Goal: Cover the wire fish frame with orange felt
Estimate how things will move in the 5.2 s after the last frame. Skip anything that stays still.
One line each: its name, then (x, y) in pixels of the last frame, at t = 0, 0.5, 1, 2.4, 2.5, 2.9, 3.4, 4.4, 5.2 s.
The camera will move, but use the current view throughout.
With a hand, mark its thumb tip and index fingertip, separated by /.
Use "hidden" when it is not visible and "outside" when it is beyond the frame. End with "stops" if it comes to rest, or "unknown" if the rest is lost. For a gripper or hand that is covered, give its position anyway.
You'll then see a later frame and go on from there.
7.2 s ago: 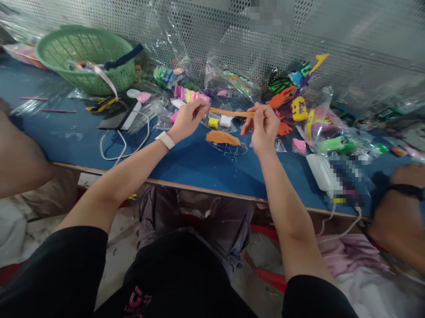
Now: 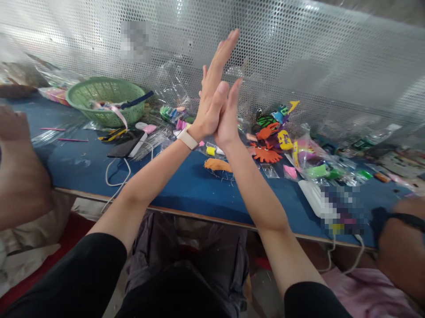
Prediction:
orange felt piece: hidden hidden (221, 108) (235, 95) (236, 95) (240, 91) (238, 91) (228, 94) (225, 95)
left hand: (219, 93)/(225, 37) (236, 104)/(258, 77) (232, 83)/(258, 52) (244, 94)/(232, 106) (244, 96)/(232, 109) (242, 95)/(229, 108) (243, 88)/(231, 103) (236, 85)/(226, 95) (234, 83)/(224, 98)
right hand: (233, 67)/(201, 56) (227, 72)/(204, 59) (239, 65)/(209, 65) (239, 82)/(234, 84) (242, 79)/(235, 80) (236, 87)/(232, 81) (229, 86)/(225, 88) (217, 100)/(221, 108) (213, 98)/(215, 111)

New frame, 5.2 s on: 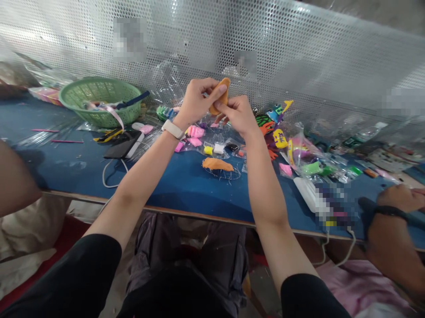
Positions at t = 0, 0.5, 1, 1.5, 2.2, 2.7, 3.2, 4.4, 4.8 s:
orange felt piece: (221, 95) (220, 95) (216, 98) (218, 99) (218, 96) (219, 98) (217, 100) (215, 107) (214, 104)
left hand: (230, 83)/(220, 98) (227, 85)/(222, 94) (226, 81)/(222, 91) (227, 87)/(223, 89) (229, 87)/(218, 95) (227, 85)/(219, 94) (228, 83)/(218, 94) (227, 81)/(220, 91) (222, 83)/(220, 84)
right hand: (210, 98)/(212, 111) (215, 97)/(213, 111) (208, 100)/(208, 110) (209, 96)/(211, 106) (220, 93)/(215, 99) (221, 91)/(217, 95) (220, 89)/(217, 96) (207, 98)/(212, 103) (207, 99)/(211, 101)

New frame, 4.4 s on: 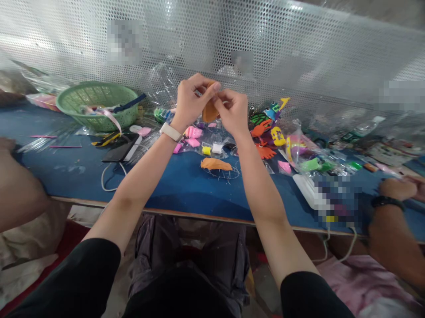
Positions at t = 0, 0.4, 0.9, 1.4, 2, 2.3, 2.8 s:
orange felt piece: (211, 108) (210, 105) (213, 100) (214, 98) (215, 98) (215, 97) (211, 92)
left hand: (221, 81)/(215, 91) (217, 84)/(215, 85) (221, 91)/(213, 95) (221, 86)/(213, 93) (218, 86)/(211, 95) (220, 84)/(212, 94) (214, 76)/(205, 94)

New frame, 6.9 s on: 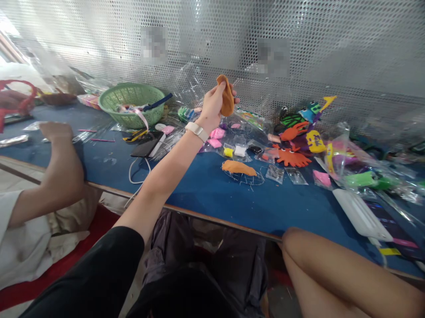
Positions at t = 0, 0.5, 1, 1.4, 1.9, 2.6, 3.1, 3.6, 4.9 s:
orange felt piece: (226, 96) (227, 97) (234, 131) (230, 153) (231, 155) (234, 156) (235, 156) (234, 155) (241, 170)
left hand: (223, 81)/(231, 85) (223, 82)/(232, 83) (242, 123)/(237, 132) (228, 153)/(223, 159) (228, 153)/(217, 160) (229, 155)/(223, 161) (229, 151)/(223, 162) (228, 155)/(225, 159) (232, 170)/(236, 162)

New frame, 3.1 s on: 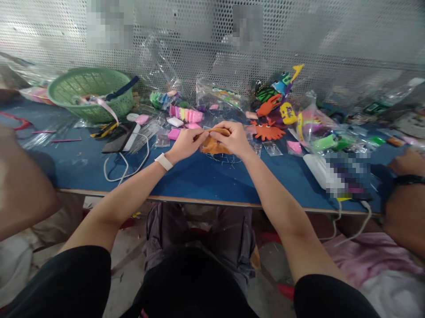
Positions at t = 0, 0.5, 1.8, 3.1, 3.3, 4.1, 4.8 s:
orange felt piece: (213, 137) (213, 136) (221, 150) stops
left hand: (208, 133)/(203, 145) (208, 137)/(205, 142) (212, 151)/(216, 143) (206, 157)/(209, 146) (206, 157)/(209, 145) (212, 162)/(221, 141) (211, 161)/(218, 139)
right hand: (206, 132)/(211, 134) (210, 130)/(212, 131) (229, 155)/(229, 147) (228, 157)/(231, 154) (229, 157)/(232, 154) (232, 154)/(233, 154) (217, 164)/(217, 138)

